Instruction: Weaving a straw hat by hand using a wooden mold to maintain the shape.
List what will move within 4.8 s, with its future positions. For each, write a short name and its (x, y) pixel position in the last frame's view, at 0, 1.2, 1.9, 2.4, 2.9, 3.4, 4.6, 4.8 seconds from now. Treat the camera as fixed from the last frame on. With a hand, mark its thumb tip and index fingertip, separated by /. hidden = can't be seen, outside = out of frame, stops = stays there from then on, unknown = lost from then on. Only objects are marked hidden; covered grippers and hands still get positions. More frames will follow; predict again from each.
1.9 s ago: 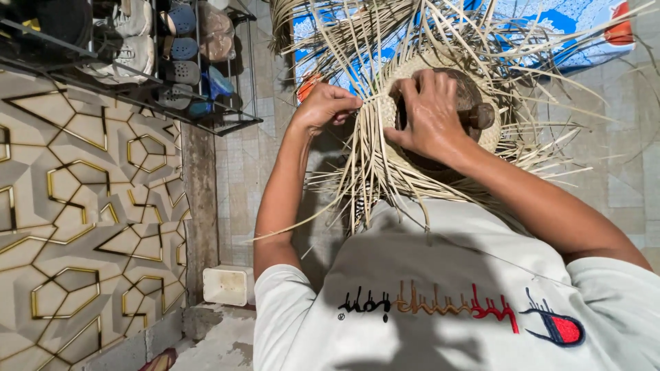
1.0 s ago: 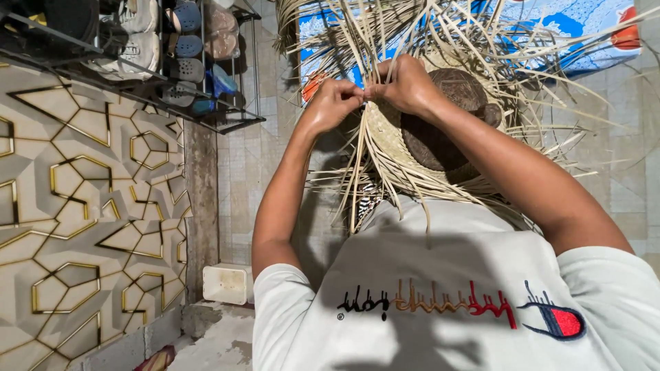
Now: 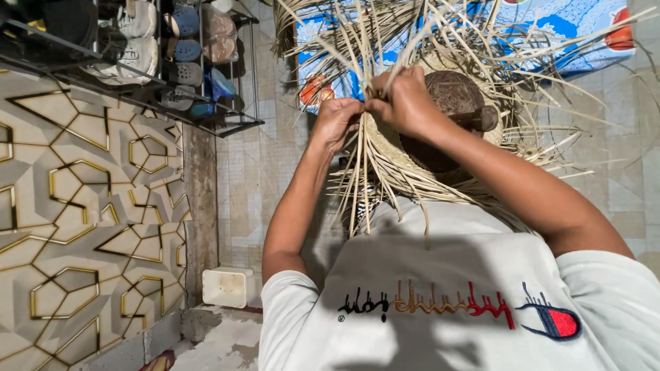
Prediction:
left hand: (363, 108)/(365, 110) (370, 102)/(370, 105) (367, 97)/(359, 109) (375, 99)/(371, 103) (374, 97)/(371, 104) (376, 98)/(374, 102) (380, 102)/(377, 109) (383, 103)/(378, 105)
right hand: (373, 100)/(382, 110) (373, 93)/(379, 98) (377, 106)/(381, 106) (375, 72)/(382, 77) (386, 87)/(384, 85) (379, 59)/(380, 63) (375, 185)/(365, 193) (451, 181)/(445, 190)

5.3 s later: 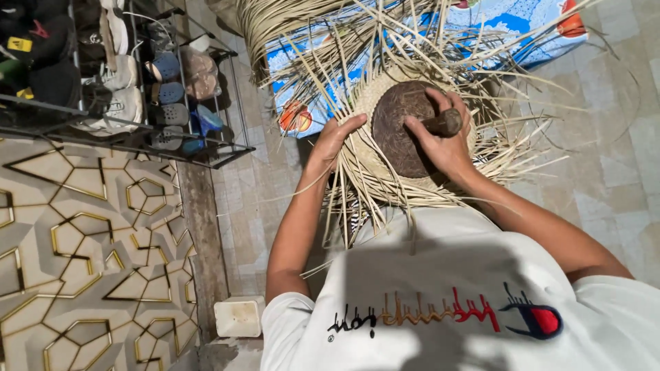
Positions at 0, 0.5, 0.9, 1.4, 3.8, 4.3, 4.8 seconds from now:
partly woven straw hat: (408, 132) (414, 117) (409, 127) (414, 135) (410, 139) stops
round wooden mold with handle: (415, 129) (416, 111) (416, 124) (423, 128) (415, 136) stops
left hand: (350, 122)/(348, 118) (359, 127)/(350, 125) (381, 135)/(357, 139) (382, 153)/(374, 152) (270, 138)/(264, 130) (267, 157)/(266, 151) (278, 151)/(279, 148)
right hand: (405, 122)/(426, 92) (411, 102)/(405, 83) (414, 116)/(404, 97) (429, 115)/(421, 93) unknown

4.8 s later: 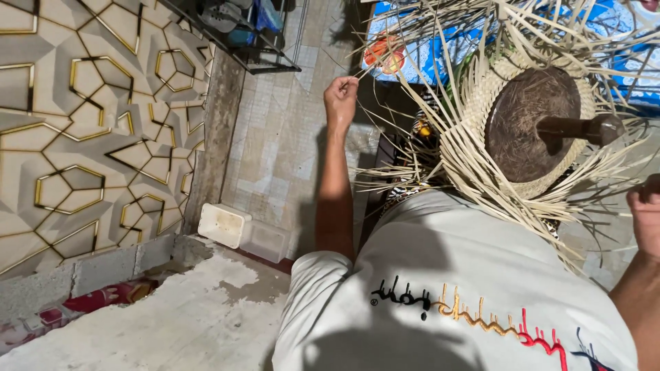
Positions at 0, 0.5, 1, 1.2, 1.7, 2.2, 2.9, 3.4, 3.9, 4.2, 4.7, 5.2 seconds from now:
single long straw strand: hidden hidden hidden hidden hidden (408, 23) (409, 28) (399, 46) (424, 41) (362, 51) (312, 60) (347, 163)
left hand: (355, 83)/(357, 80) (354, 74)/(341, 64) (399, 26)/(403, 25) (396, 36)/(401, 39) (385, 17)/(385, 15) (394, 21)/(392, 25) (383, 39)/(383, 44) (372, 48)/(375, 52) (397, 47)/(401, 51) (326, 50)/(328, 46) (260, 91)/(261, 84) (444, 166)/(459, 145)

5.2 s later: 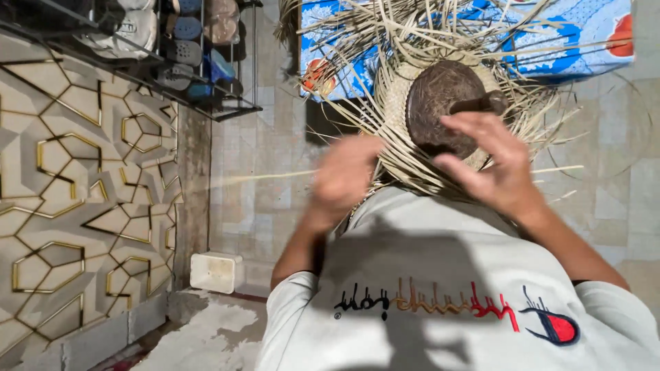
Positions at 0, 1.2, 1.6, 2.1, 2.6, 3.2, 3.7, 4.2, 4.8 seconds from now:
single long straw strand: (284, 175) (457, 134) (450, 137) (385, 135) (490, 165) (492, 181) (473, 175) (476, 181) (474, 151)
left hand: (370, 162)/(375, 141) (415, 101)/(422, 97) (364, 78)/(369, 72) (247, 59)/(248, 54) (476, 178)/(488, 160) (473, 189)/(479, 187) (452, 178)/(462, 171) (456, 168)/(461, 172) (368, 102)/(378, 95)
right hand: (441, 157)/(449, 119) (497, 179)/(503, 180) (520, 191)/(521, 188) (551, 216)/(556, 218) (500, 168)/(503, 160) (504, 173)/(504, 168) (493, 185)/(506, 153) (486, 192)/(488, 208) (584, 212)/(566, 221)

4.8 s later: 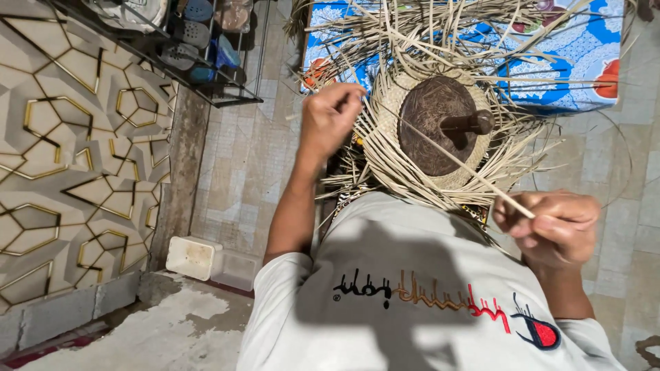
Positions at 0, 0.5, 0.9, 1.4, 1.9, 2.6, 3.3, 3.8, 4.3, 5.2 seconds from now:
single long straw strand: (449, 155) (606, 228) (461, 187) (451, 154) (408, 117) (445, 195) (434, 169) (447, 144) (431, 154) (392, 131)
left hand: (354, 96)/(364, 91) (277, 83)/(280, 78) (442, 181)/(454, 161) (429, 149)/(436, 136) (310, 56)/(315, 47) (431, 153)/(435, 148) (375, 141)/(385, 138) (283, 94)/(289, 88) (416, 165)/(420, 150) (378, 130)/(384, 123)
right hand: (542, 223)/(525, 230) (629, 232)/(590, 237) (486, 193)/(485, 212) (475, 173)/(462, 193) (503, 174)/(500, 190) (459, 211)/(457, 210) (496, 219)/(494, 218) (640, 217)/(621, 207) (484, 189)/(476, 179) (627, 124)/(624, 121)

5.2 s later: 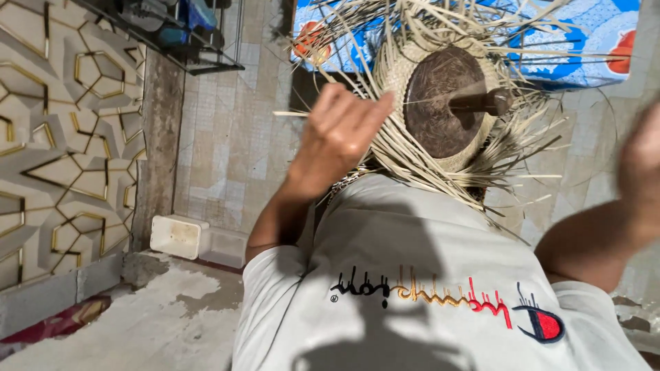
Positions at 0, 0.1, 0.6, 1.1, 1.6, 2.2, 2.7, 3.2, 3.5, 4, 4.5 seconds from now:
single long straw strand: (397, 104) (408, 108) (384, 122) (354, 126) (376, 109) (384, 104) (368, 108) hidden hidden hidden hidden
left hand: (381, 103)/(389, 94) (391, 108)/(401, 101) (363, 109)/(371, 103) (305, 103)/(309, 98) (364, 120)/(364, 117) (367, 118)/(369, 116) (367, 116)/(366, 120) (366, 116)/(367, 118) (364, 122)/(368, 122) (365, 123)/(368, 115) (366, 119)/(373, 117)
right hand: (649, 95)/(645, 92) (555, 96)/(551, 86) (395, 125)/(394, 127) (401, 105)/(400, 105) (396, 99)/(392, 98) (418, 142)/(413, 73) (375, 105)/(374, 103) (373, 101)/(369, 101) (372, 107)/(371, 105) (368, 107)/(371, 104) (382, 125)/(382, 124)

